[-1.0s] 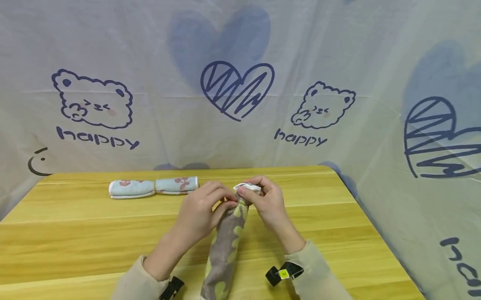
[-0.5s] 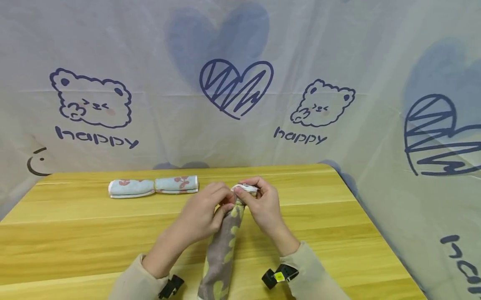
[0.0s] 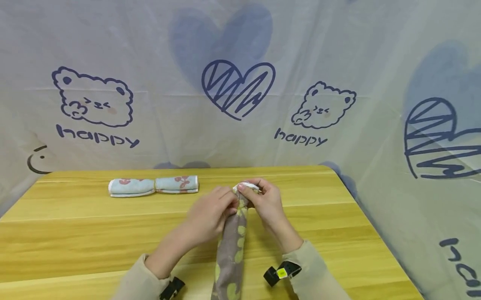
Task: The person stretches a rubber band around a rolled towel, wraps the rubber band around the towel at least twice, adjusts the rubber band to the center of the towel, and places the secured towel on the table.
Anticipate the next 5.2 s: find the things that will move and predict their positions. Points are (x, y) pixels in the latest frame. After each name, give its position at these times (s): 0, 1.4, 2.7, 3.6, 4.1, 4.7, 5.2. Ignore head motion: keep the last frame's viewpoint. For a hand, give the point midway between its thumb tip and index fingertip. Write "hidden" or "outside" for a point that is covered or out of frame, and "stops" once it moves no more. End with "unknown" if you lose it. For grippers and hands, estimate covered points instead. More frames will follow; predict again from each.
brown and yellow rolled towel: (232, 242) (212, 238) stops

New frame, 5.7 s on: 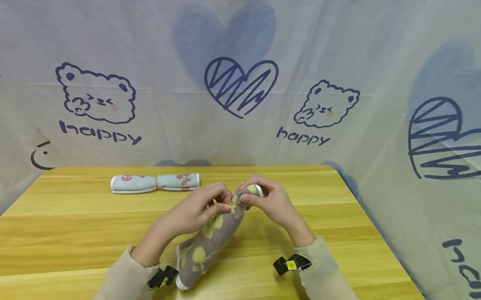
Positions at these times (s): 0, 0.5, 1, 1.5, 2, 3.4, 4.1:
brown and yellow rolled towel: (215, 233) (221, 230) (228, 227) (241, 230) (227, 228) (231, 225) (232, 221)
thin yellow rubber band: (237, 206) (242, 203) (244, 205) (252, 212) (241, 205) (240, 198) (241, 197)
left hand: (229, 206) (234, 199) (239, 199) (247, 213) (234, 201) (234, 195) (235, 194)
right hand: (238, 191) (242, 185) (247, 185) (254, 183) (242, 175) (244, 184) (247, 184)

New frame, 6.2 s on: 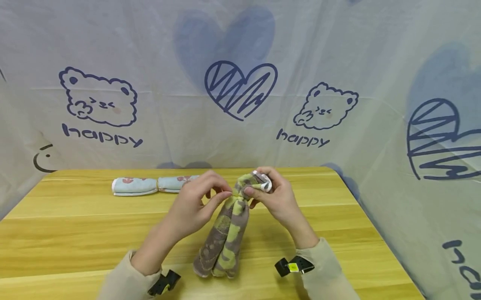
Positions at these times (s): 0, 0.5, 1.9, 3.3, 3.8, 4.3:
brown and yellow rolled towel: (230, 223) (231, 223) (244, 228) (234, 227) (233, 227) (245, 229)
thin yellow rubber band: (238, 197) (238, 201) (247, 208) (244, 205) (244, 205) (251, 209)
left hand: (231, 192) (233, 195) (237, 209) (237, 200) (238, 200) (244, 211)

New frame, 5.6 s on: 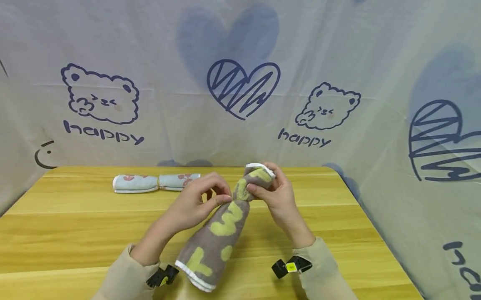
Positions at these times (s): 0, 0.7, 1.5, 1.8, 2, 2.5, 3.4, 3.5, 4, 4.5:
brown and yellow rolled towel: (227, 223) (229, 214) (236, 223) (247, 229) (240, 226) (228, 210) (236, 211) (237, 211) (239, 214) (252, 224)
thin yellow rubber band: (240, 201) (241, 201) (245, 206) (255, 207) (250, 205) (234, 192) (243, 197) (244, 197) (244, 203) (252, 209)
left hand: (230, 197) (235, 198) (240, 206) (248, 216) (243, 211) (225, 193) (236, 194) (237, 195) (237, 199) (247, 213)

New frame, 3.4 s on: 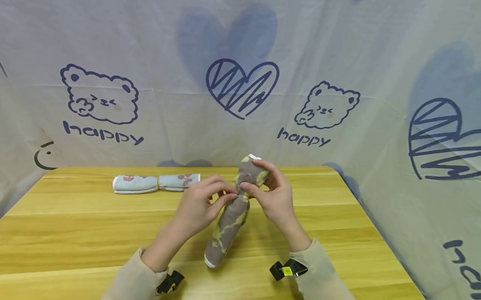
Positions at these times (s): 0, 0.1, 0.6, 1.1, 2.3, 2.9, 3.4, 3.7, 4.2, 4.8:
brown and yellow rolled towel: (235, 210) (236, 211) (238, 213) (251, 223) (238, 211) (236, 213) (238, 211) (242, 213) (248, 218) (241, 215)
thin yellow rubber band: (243, 196) (243, 196) (243, 202) (252, 208) (238, 200) (240, 200) (242, 201) (243, 206) (248, 210) (239, 200)
left hand: (235, 193) (237, 194) (236, 199) (246, 212) (229, 197) (235, 195) (238, 196) (237, 201) (241, 208) (231, 199)

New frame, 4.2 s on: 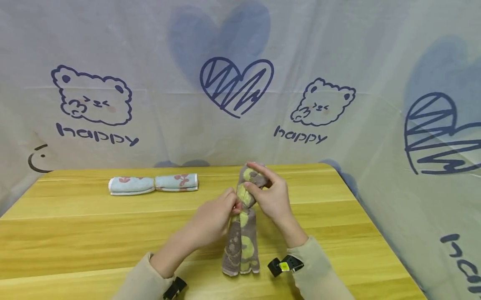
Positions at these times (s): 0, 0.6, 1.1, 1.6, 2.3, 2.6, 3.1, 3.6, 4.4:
brown and yellow rolled towel: (245, 217) (237, 214) (240, 213) (238, 208) (237, 209) (240, 216) (236, 210) (228, 205) (236, 204)
thin yellow rubber band: (245, 209) (235, 199) (241, 202) (241, 202) (240, 202) (243, 208) (237, 204) (230, 196) (238, 198)
left hand: (238, 207) (227, 198) (230, 198) (234, 197) (234, 196) (234, 204) (231, 199) (221, 193) (230, 196)

